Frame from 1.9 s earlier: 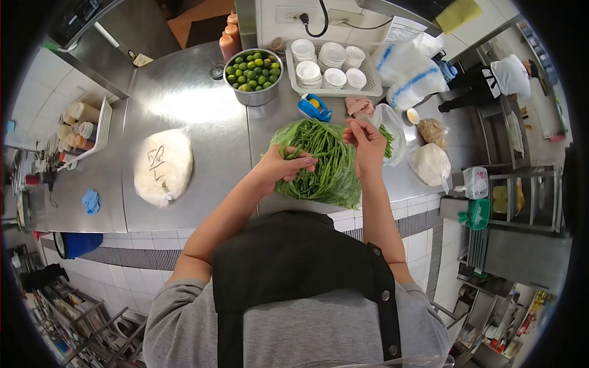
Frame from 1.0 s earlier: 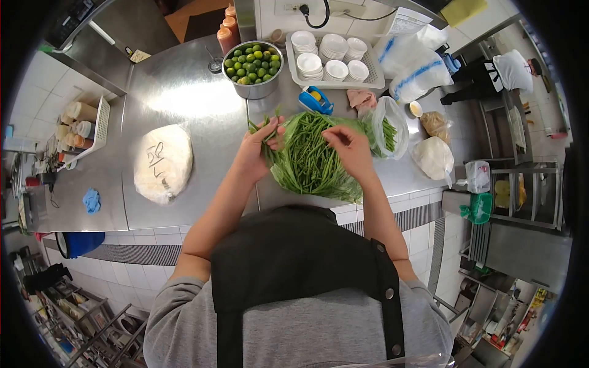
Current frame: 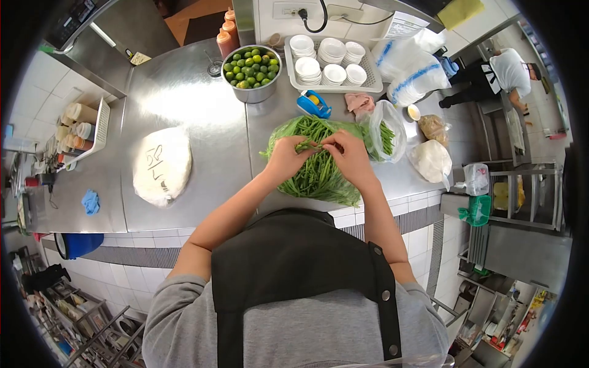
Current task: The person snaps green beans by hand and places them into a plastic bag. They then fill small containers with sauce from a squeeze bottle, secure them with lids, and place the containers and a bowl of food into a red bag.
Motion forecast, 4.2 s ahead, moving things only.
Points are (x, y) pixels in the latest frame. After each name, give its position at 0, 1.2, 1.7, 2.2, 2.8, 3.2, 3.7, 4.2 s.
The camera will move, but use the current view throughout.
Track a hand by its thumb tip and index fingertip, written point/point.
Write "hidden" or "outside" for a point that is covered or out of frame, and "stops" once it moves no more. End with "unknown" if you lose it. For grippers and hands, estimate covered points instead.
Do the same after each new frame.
bunch of green beans: (296, 148) (263, 144) (279, 192) (273, 162) (287, 142) (294, 145) (272, 137) (268, 138)
left hand: (314, 150)/(313, 144) (265, 122)/(266, 128) (295, 171)/(293, 181) (282, 146)/(289, 149) (303, 145)/(306, 136) (312, 148)/(311, 149) (285, 118)/(292, 129) (274, 121)/(279, 128)
right hand: (327, 148)/(328, 144) (328, 144)/(329, 140) (304, 142)/(301, 138) (300, 142)/(303, 139) (316, 139)/(318, 137) (322, 136)/(325, 133) (314, 147)/(317, 153) (311, 147)/(311, 151)

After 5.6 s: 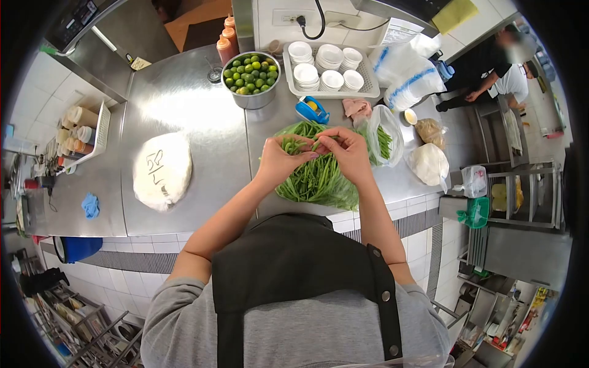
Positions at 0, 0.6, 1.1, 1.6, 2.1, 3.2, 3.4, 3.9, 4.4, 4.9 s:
bunch of green beans: (291, 146) (268, 138) (259, 148) (279, 188) (268, 146) (263, 136) (260, 137) (258, 146) (273, 151) (283, 138)
left hand: (313, 154)/(309, 144) (294, 132)/(292, 129) (267, 135)/(273, 125) (290, 174)/(290, 174) (285, 140)/(289, 143) (278, 117)/(280, 118) (270, 118)/(272, 118) (259, 122)/(262, 129) (288, 140)/(283, 149) (303, 139)/(300, 138)
right hand: (322, 141)/(320, 134) (302, 160)/(303, 157) (303, 184)/(311, 186) (320, 135)/(319, 128) (311, 134)/(310, 131) (316, 163)/(320, 160) (307, 163)/(311, 159) (327, 135)/(327, 141) (301, 138)/(304, 134) (308, 131)/(307, 126)

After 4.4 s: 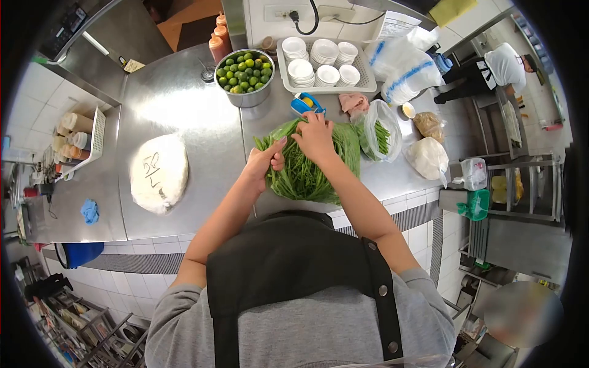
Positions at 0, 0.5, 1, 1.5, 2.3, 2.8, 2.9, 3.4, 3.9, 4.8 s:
bunch of green beans: (269, 151) (278, 137) (248, 133) (254, 155) (281, 151) (256, 141) (255, 141) (255, 148) (256, 152) (268, 143)
left hand: (283, 139)/(278, 148) (298, 138)/(296, 136) (266, 117)/(264, 116) (260, 131)/(257, 139) (298, 157)/(293, 154) (262, 124)/(268, 120) (261, 123)/(266, 119) (259, 126)/(262, 125) (276, 145)/(273, 146) (292, 138)/(291, 135)
right hand: (297, 135)/(300, 132) (303, 129)/(302, 124) (298, 146)/(298, 144) (298, 142)/(298, 138) (309, 146)/(313, 143) (295, 149)/(300, 154) (293, 148)/(297, 152) (306, 137)/(306, 142) (283, 152)/(289, 152) (311, 146)/(320, 147)

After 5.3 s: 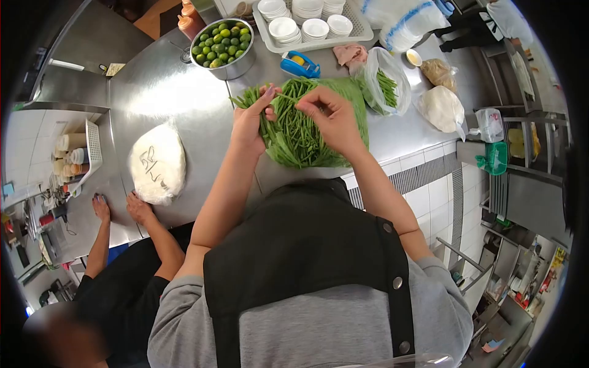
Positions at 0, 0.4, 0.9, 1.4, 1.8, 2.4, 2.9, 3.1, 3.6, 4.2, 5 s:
bunch of green beans: (256, 105) (257, 109) (260, 106) (264, 132) (275, 143) (293, 116) (269, 121) (269, 115) (261, 122) (274, 140) (266, 110)
left hand: (272, 89)/(273, 87) (270, 90)/(272, 93) (285, 97)/(280, 96) (269, 105)/(276, 105) (286, 119)/(286, 127) (321, 116)/(315, 114) (273, 99)/(282, 98) (267, 93)/(276, 91) (260, 97)/(265, 100) (281, 112)/(284, 118) (293, 104)/(291, 106)
right hand: (302, 106)/(302, 106) (311, 117)/(311, 113) (297, 110)/(301, 111) (335, 115)/(336, 111) (331, 115)/(330, 110) (332, 104)/(331, 101) (321, 112)/(324, 110) (309, 127)/(309, 127) (335, 104)/(334, 97) (325, 102)/(327, 99) (324, 111)/(322, 105)

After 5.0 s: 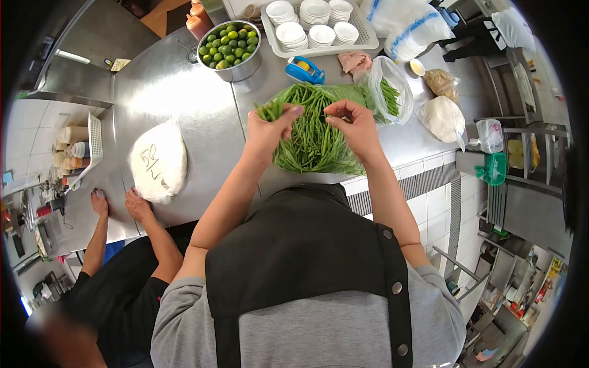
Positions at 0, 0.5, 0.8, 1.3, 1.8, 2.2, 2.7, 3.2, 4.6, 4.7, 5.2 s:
bunch of green beans: (271, 114) (260, 115) (259, 121) (273, 125) (288, 121) (265, 117) (261, 111) (266, 126) (287, 116) (290, 119) (275, 127)
left hand: (298, 109)/(296, 111) (272, 96)/(275, 99) (259, 95)/(263, 103) (295, 113)/(286, 123) (313, 121)/(312, 118) (262, 96)/(273, 94) (268, 93)/(276, 97) (269, 101)/(275, 110) (313, 115)/(311, 114) (316, 122)/(312, 120) (302, 116)/(302, 118)
right hand: (328, 117)/(326, 111) (302, 134)/(303, 130) (342, 98)/(335, 97) (331, 121)/(332, 117) (317, 114)/(317, 113) (323, 120)/(322, 117) (312, 129)/(313, 126) (312, 162)/(316, 159) (322, 112)/(321, 114) (324, 101)/(320, 103) (317, 123)/(323, 128)

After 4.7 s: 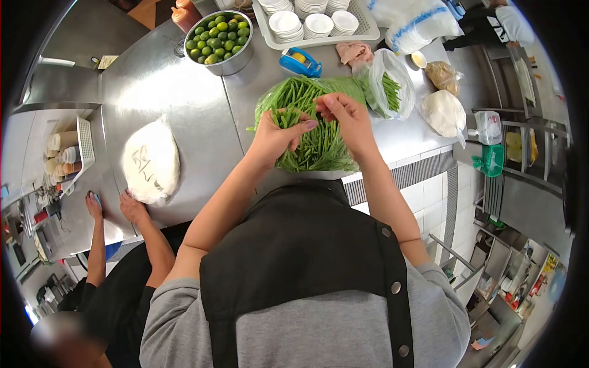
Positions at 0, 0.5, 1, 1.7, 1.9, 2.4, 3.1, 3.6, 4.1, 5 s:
bunch of green beans: (285, 121) (269, 131) (265, 141) (329, 202) (342, 201) (319, 174) (263, 148) (278, 128) (297, 139) (279, 149)
left hand: (313, 124)/(309, 121) (299, 119)/(299, 120) (290, 127)/(288, 129) (321, 177)/(327, 179) (335, 176)/(337, 173) (311, 149)/(314, 139) (282, 134)/(277, 128) (304, 108)/(303, 107) (321, 125)/(315, 120) (304, 137)/(298, 133)
right hand: (322, 101)/(317, 102) (315, 123)/(320, 127) (298, 129)/(306, 130) (324, 127)/(316, 121) (322, 123)/(318, 118) (328, 116)/(324, 109) (314, 120)/(319, 110) (313, 125)/(314, 123) (324, 111)/(322, 103) (311, 119)/(306, 116)

